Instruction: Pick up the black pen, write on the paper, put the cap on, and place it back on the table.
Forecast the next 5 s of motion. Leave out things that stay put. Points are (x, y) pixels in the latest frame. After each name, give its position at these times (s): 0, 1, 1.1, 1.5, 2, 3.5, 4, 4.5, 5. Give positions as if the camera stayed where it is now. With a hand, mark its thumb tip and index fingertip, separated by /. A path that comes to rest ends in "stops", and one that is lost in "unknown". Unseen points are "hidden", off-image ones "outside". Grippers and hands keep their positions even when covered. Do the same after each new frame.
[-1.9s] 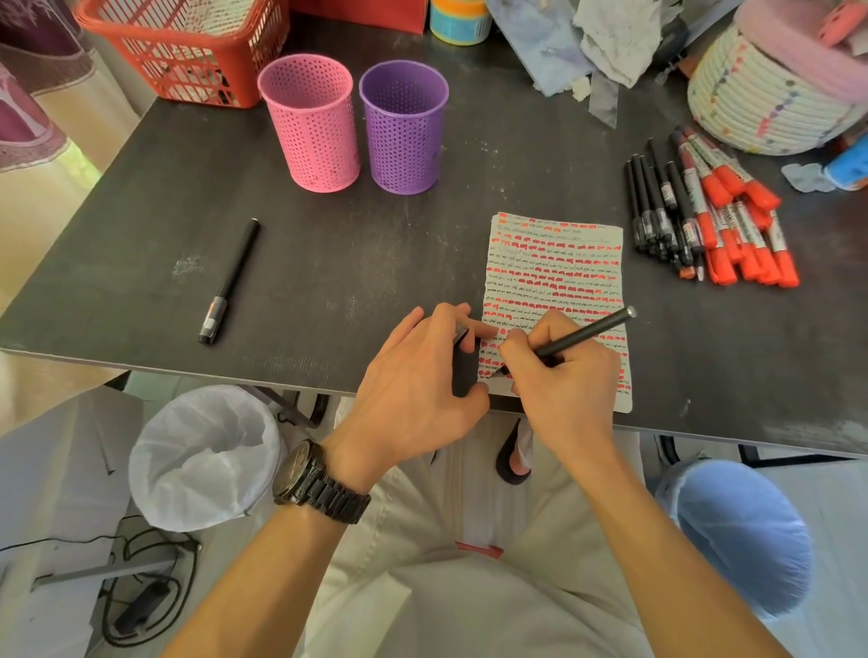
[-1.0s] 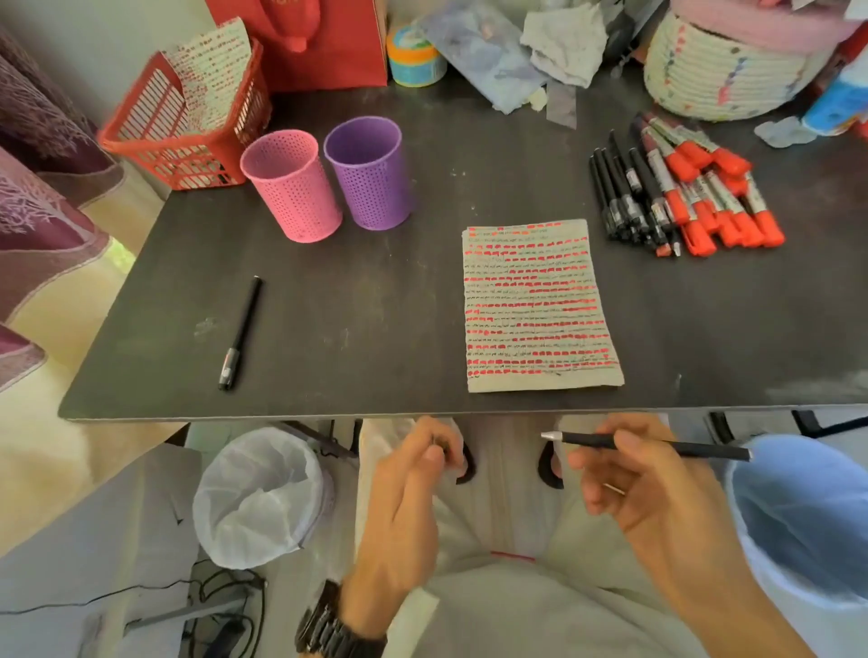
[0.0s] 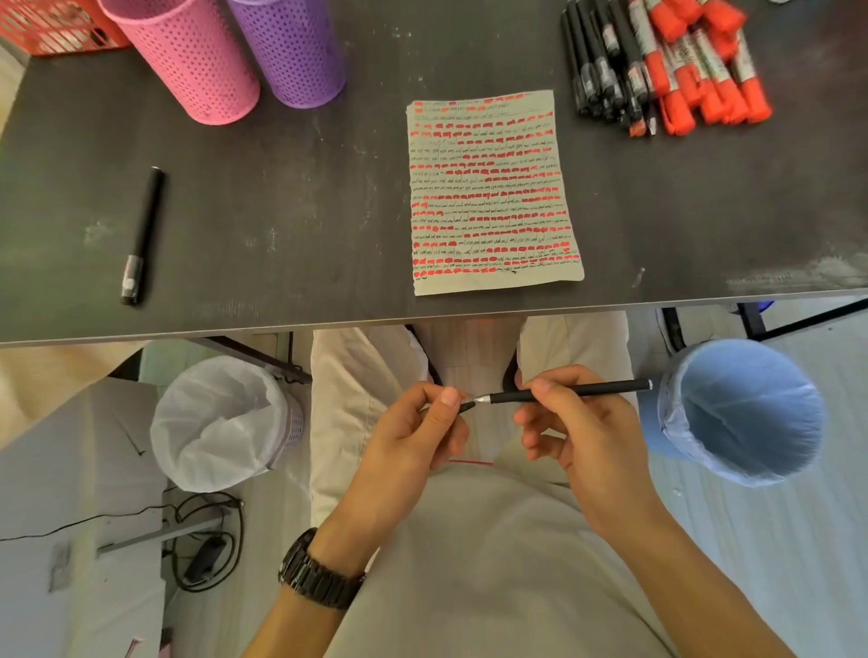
black pen: (562, 392) (527, 375) (514, 361) (255, 243) (81, 246) (124, 234) stops
left hand: (451, 389)/(464, 404) (469, 380)/(474, 390) (461, 381)/(467, 369) (224, 284)/(235, 267) (59, 271)/(66, 265) (248, 220)/(224, 186) (416, 193)/(415, 145) (421, 191)/(411, 142) (420, 191)/(408, 141)
right hand: (536, 384)/(527, 394) (499, 373)/(489, 372) (489, 369)/(478, 362) (348, 313)/(333, 284) (264, 298)/(259, 253) (287, 230)/(272, 201) (592, 74)/(597, 51) (569, 33)/(619, 21) (586, 46)/(608, 45)

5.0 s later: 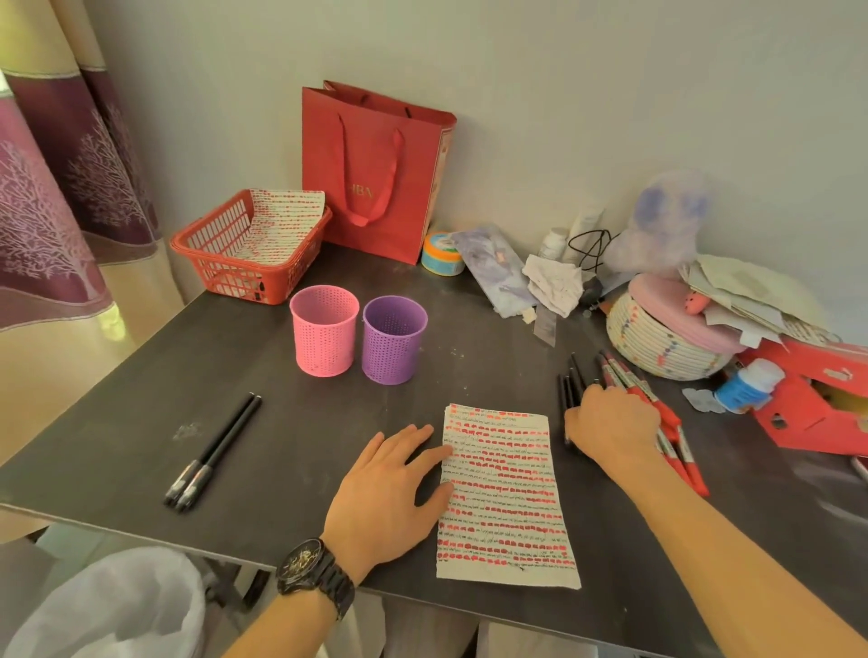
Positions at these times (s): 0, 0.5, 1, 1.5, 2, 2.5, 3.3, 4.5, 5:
black pen: hidden (620, 455) outside outside (609, 617) (541, 538) (520, 542) (519, 541) (565, 537)
left hand: (454, 481)/(450, 435) (457, 489)/(457, 441) outside/(466, 638) outside (437, 595)/(407, 593) (449, 583)/(441, 536) (438, 574)/(446, 526) (439, 576)/(447, 528) (439, 573)/(442, 554)
right hand: (579, 406)/(593, 410) (602, 470)/(600, 472) outside outside (581, 589)/(561, 602) (493, 500)/(496, 538) (473, 521)/(487, 555) (477, 522)/(489, 550) (522, 488)/(521, 529)

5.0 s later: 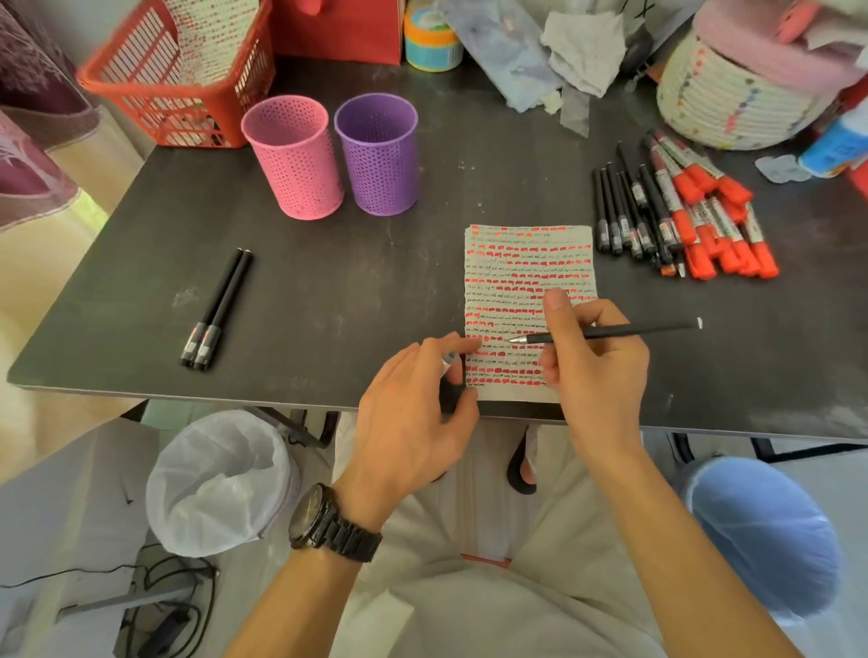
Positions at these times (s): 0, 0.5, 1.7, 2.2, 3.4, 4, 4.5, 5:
black pen: (606, 332) (614, 506) (584, 503) (558, 505) (171, 267) (205, 302) (202, 309) (202, 309)
left hand: (471, 389)/(469, 369) (425, 478)/(451, 487) (489, 512)/(489, 486) (513, 524)/(513, 492) (148, 306)/(142, 302) (183, 326)/(183, 327) (185, 311)/(189, 303) (477, 292)/(472, 258)
right hand: (553, 290)/(555, 332) (584, 500)/(580, 503) (558, 499)/(553, 501) (527, 497)/(532, 506) (363, 369)/(375, 327) (339, 381)/(356, 338) (346, 381)/(346, 355) (533, 295)/(524, 274)

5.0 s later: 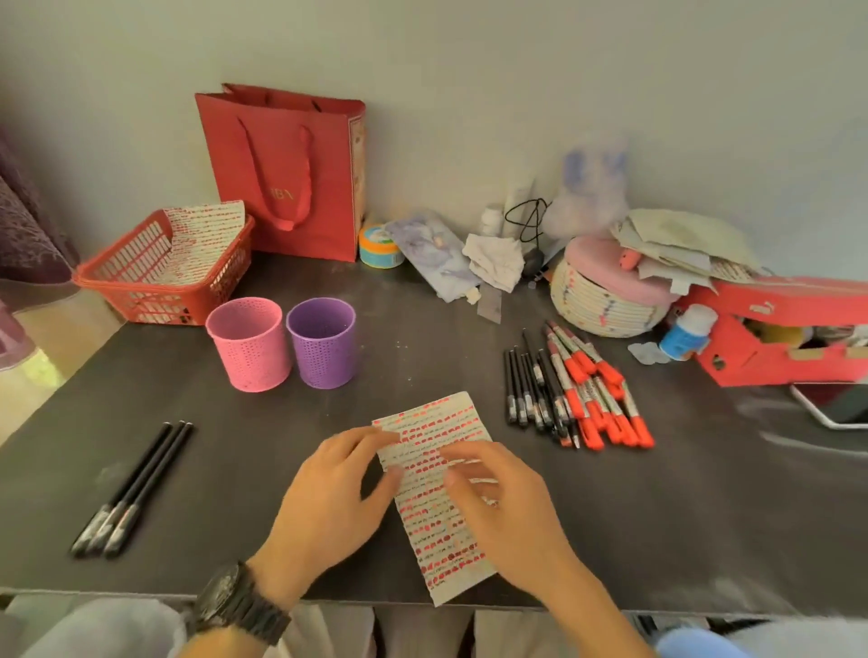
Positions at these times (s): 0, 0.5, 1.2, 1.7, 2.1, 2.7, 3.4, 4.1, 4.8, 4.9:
black pen: hidden hidden (494, 342) (526, 528) (486, 655) (526, 608) (480, 524) stops
left hand: (396, 466)/(394, 432) (417, 467)/(419, 427) (419, 466)/(418, 422) (403, 478)/(409, 449) outside/(448, 651) (423, 648)/(367, 656) (404, 566)/(389, 516) stops
right hand: (438, 475)/(430, 457) (506, 400)/(498, 387) (502, 369)/(510, 358) (498, 566)/(487, 532) outside/(440, 644) (501, 595)/(489, 593) (426, 501)/(440, 539) (433, 510)/(442, 539) stops

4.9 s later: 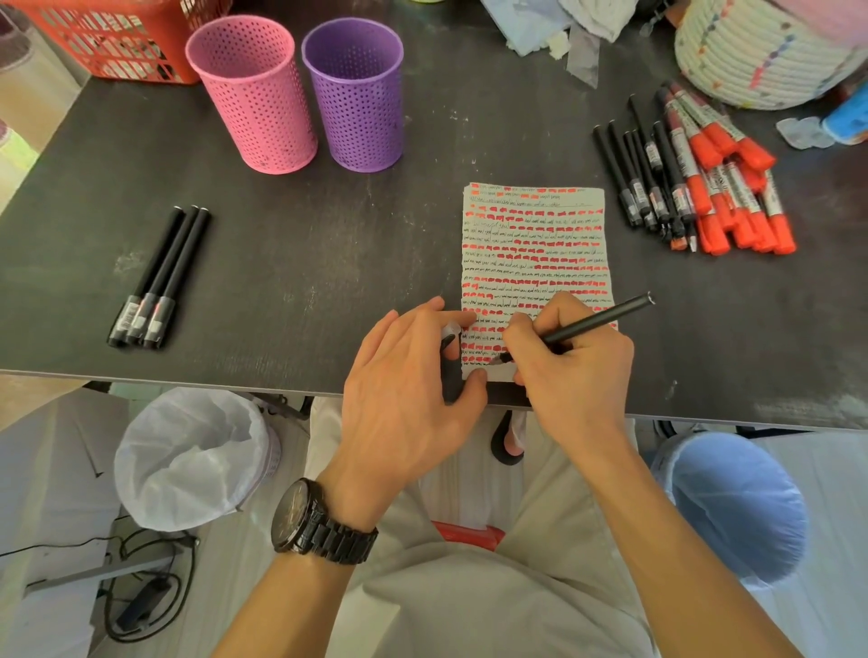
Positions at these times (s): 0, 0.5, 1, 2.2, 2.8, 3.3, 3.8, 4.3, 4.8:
black pen: (575, 327) (584, 326) (630, 357) (576, 508) (570, 515) (545, 507) (545, 497) (512, 459) (133, 255)
left hand: (477, 373)/(462, 319) (478, 374)/(463, 320) (448, 365)/(417, 379) (449, 486)/(468, 480) (462, 492)/(476, 484) (478, 495)/(489, 483) (490, 486)/(503, 474) (441, 459)/(447, 437) (88, 308)/(91, 290)
right hand: (520, 314)/(533, 346) (527, 306)/(536, 342) (598, 333)/(577, 317) (548, 498)/(537, 502) (545, 503)/(527, 495) (526, 500)/(509, 492) (527, 486)/(507, 479) (475, 468)/(465, 454) (284, 357)/(293, 303)

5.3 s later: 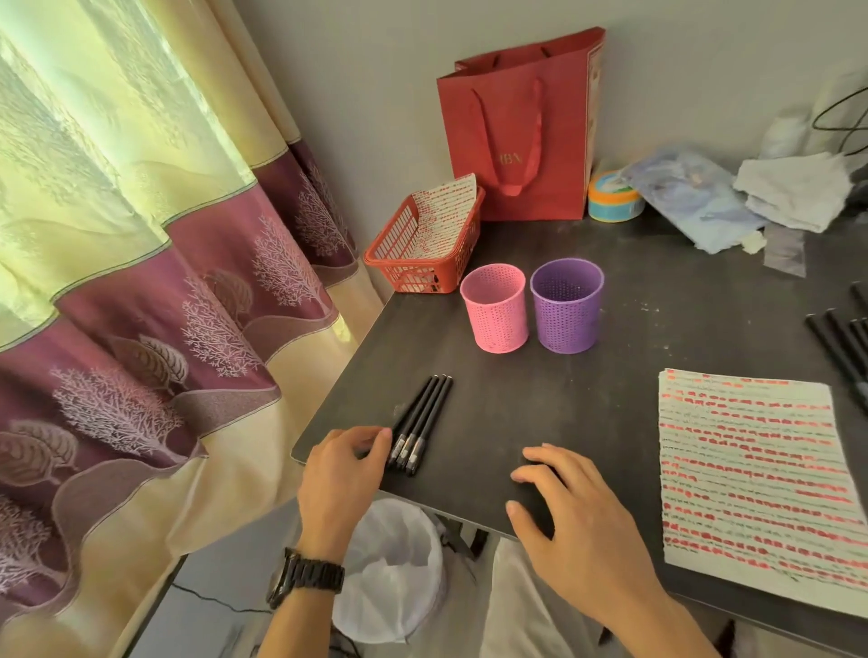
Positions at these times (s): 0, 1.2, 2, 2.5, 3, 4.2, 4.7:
black pen: (841, 358) (841, 358) (841, 358) (841, 358) (841, 358) (829, 320) (660, 348)
paper with red and black writing: (764, 483) (764, 483) (764, 483) (764, 483) (764, 483) (761, 502) (767, 487)
left hand: (384, 426)/(385, 428) (391, 439)/(392, 425) (390, 443)/(391, 424) (624, 438)/(639, 417) outside (792, 327)/(811, 326) (626, 407)/(677, 407)
right hand: (509, 507)/(513, 485) (513, 510)/(515, 490) (512, 507)/(511, 486) (850, 493)/(839, 457) outside outside outside

